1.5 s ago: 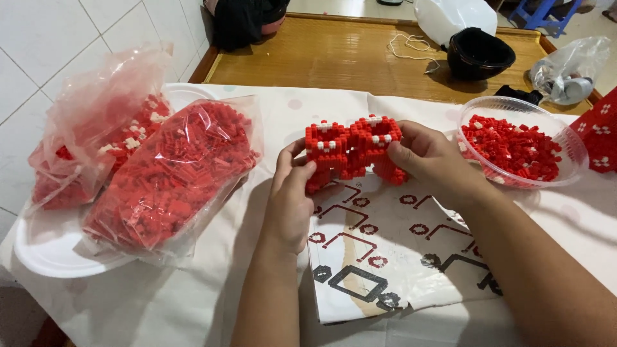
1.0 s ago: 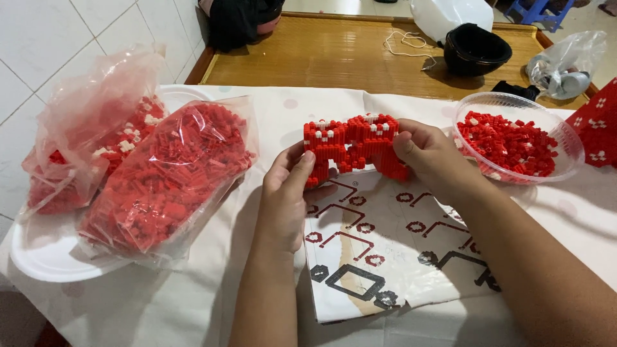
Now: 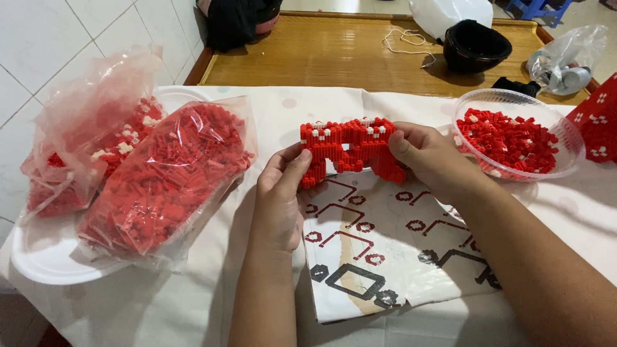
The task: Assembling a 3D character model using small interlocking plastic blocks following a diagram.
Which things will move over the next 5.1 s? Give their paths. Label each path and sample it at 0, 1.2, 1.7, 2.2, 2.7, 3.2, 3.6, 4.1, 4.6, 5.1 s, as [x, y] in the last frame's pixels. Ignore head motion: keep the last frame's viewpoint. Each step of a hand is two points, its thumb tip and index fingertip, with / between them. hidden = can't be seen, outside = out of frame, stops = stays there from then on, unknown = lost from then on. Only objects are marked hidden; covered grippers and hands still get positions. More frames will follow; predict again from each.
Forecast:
larger red and white block assembly: [372, 147] [381, 158] [380, 158] [380, 158] [379, 156] [370, 151] stops
left hand: [307, 149]/[308, 144] [314, 161]/[313, 159] [313, 161]/[312, 158] [313, 159]/[312, 156] [313, 156]/[312, 155] [301, 152]/[304, 153] [300, 152]/[302, 152] [302, 152]/[303, 151] [302, 154]/[303, 152] [295, 164]/[301, 147]
right hand: [390, 129]/[366, 145] [408, 124]/[375, 156] [407, 126]/[372, 155] [400, 125]/[369, 151] [395, 124]/[366, 153] [381, 171]/[364, 149] [383, 172]/[363, 146] stops

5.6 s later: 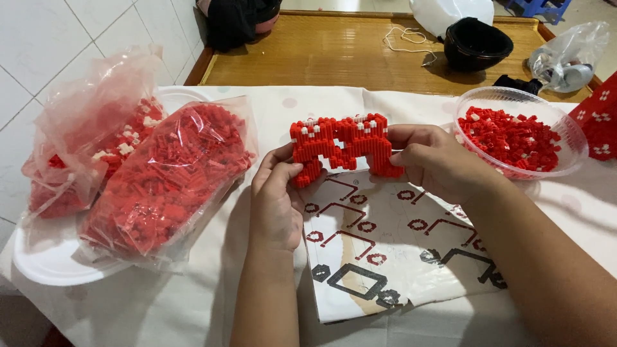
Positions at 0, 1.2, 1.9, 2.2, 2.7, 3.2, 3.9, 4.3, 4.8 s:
smaller red and white block assembly: [312, 148] [321, 183] hidden hidden hidden hidden hidden hidden hidden
larger red and white block assembly: [366, 144] [354, 153] [346, 179] [350, 178] [352, 181] [351, 182] [346, 182] [348, 182] [353, 181]
left hand: [298, 164]/[299, 145] [311, 165]/[290, 123] [347, 196]/[329, 154] [346, 186]/[337, 167] [346, 195]/[338, 168] [344, 200]/[337, 171] [335, 191]/[338, 167] [339, 193]/[342, 168] [347, 196]/[348, 168]
right hand: [397, 162]/[366, 143] [390, 159]/[372, 133] [362, 192]/[363, 137] [363, 190]/[357, 153] [361, 195]/[360, 158] [360, 198]/[358, 157] [366, 205]/[355, 159] [370, 207]/[357, 162] [364, 198]/[352, 156]

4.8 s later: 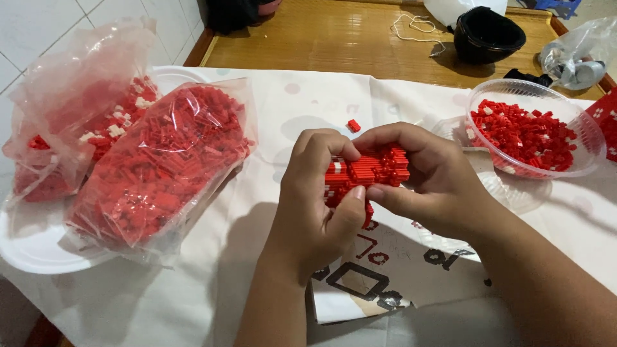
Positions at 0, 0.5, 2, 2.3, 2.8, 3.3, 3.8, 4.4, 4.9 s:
larger red and white block assembly: [359, 174] [367, 175] [370, 176] [370, 176] [383, 171] [372, 182] [375, 180] [355, 198] [358, 204]
left hand: [352, 192]/[355, 161] [361, 193]/[358, 159] [365, 195]/[354, 162] [362, 196]/[354, 164] [383, 215]/[375, 143] [364, 211]/[356, 148] [380, 204]/[366, 135] [345, 197]/[355, 171] [375, 216]/[362, 186]
right hand: [370, 194]/[358, 147] [380, 185]/[366, 153] [384, 198]/[396, 171] [384, 197]/[397, 172] [379, 204]/[409, 155] [374, 216]/[407, 160] [395, 186]/[389, 131] [359, 216]/[371, 178] [383, 209]/[379, 190]

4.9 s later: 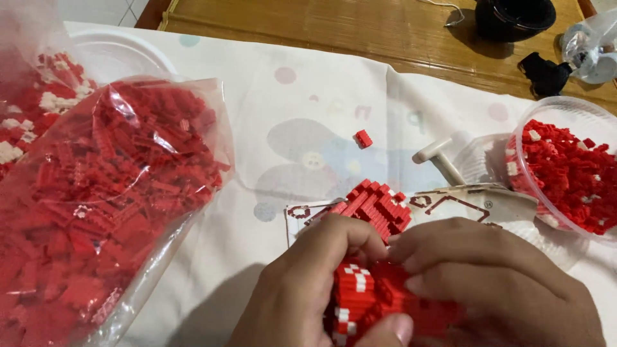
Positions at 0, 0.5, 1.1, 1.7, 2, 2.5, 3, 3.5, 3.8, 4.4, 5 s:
larger red and white block assembly: [376, 301] [376, 303] [378, 301] [333, 270] [340, 279] [363, 274] outside outside [399, 337] [389, 268] [369, 268]
small all-red block section: hidden hidden hidden [465, 261] [474, 266] [485, 191] [483, 297] [474, 339] [495, 311] [515, 304] [442, 285]
left hand: [398, 326]/[380, 263] [383, 325]/[368, 264] [382, 325]/[371, 265] [319, 260]/[318, 221] [318, 271]/[316, 224] [380, 279]/[342, 229] outside/[384, 221] [388, 237]/[338, 239] [310, 261]/[357, 275] [400, 265]/[366, 202] [370, 275]/[350, 200]
right hand: [415, 329]/[407, 286] [424, 320]/[398, 291] [431, 333]/[411, 295] [402, 258]/[442, 239] [417, 246]/[453, 247] [432, 206]/[453, 168] outside/[399, 277] outside/[406, 305] outside/[430, 266] outside/[512, 254] [410, 300]/[473, 277]

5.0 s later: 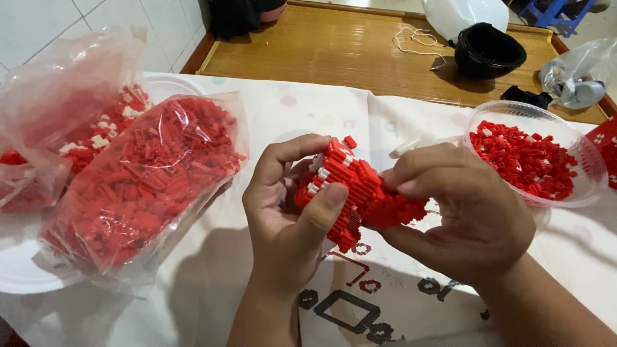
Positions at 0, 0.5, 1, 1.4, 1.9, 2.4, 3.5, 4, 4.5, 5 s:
larger red and white block assembly: [342, 193] [341, 194] [343, 193] [345, 194] [346, 194] [355, 191] [357, 195] [349, 186] [373, 192] [416, 131]
left hand: [339, 184]/[328, 146] [340, 190]/[325, 149] [341, 190]/[327, 150] [343, 191]/[328, 150] [341, 190]/[327, 150] [329, 178]/[327, 149] [347, 190]/[340, 156] [337, 176]/[333, 136] [346, 208]/[338, 134] [355, 214]/[352, 163]
right hand: [379, 229]/[412, 191] [374, 222]/[408, 193] [379, 222]/[412, 197] [377, 220]/[410, 197] [379, 219]/[410, 196] [373, 226]/[414, 195] [377, 228]/[433, 204] [366, 248]/[390, 180] [405, 203]/[371, 169] [447, 143]/[409, 110]

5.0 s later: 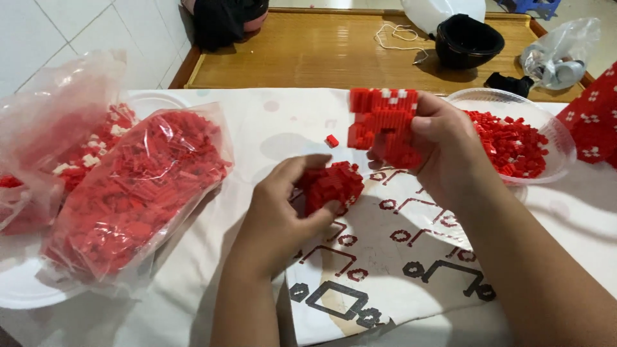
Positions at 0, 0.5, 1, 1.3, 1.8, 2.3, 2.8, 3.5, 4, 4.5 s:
smaller red and white block assembly: [334, 188] [297, 155] [306, 170] [277, 168] [270, 162] [274, 173] [288, 168] [299, 164] [283, 163] [284, 163]
larger red and white block assembly: [386, 125] [387, 125] [384, 140] [369, 143] [367, 137] [366, 143] [368, 137] [368, 151] [377, 141] [373, 143]
left hand: [335, 208]/[330, 161] [308, 198]/[256, 132] [334, 224]/[281, 130] [327, 206]/[250, 127] [301, 194]/[244, 121] [235, 151]/[264, 117] [306, 173]/[267, 126] [314, 188]/[272, 124] [249, 152]/[251, 116] [291, 184]/[286, 139]
right hand: [414, 134]/[379, 106] [424, 121]/[362, 109] [423, 141]/[358, 109] [396, 157]/[364, 112] [388, 152]/[381, 110] [391, 153]/[368, 117] [390, 144]/[383, 113] [384, 185]/[374, 120] [396, 168]/[383, 108] [397, 162]/[370, 115]

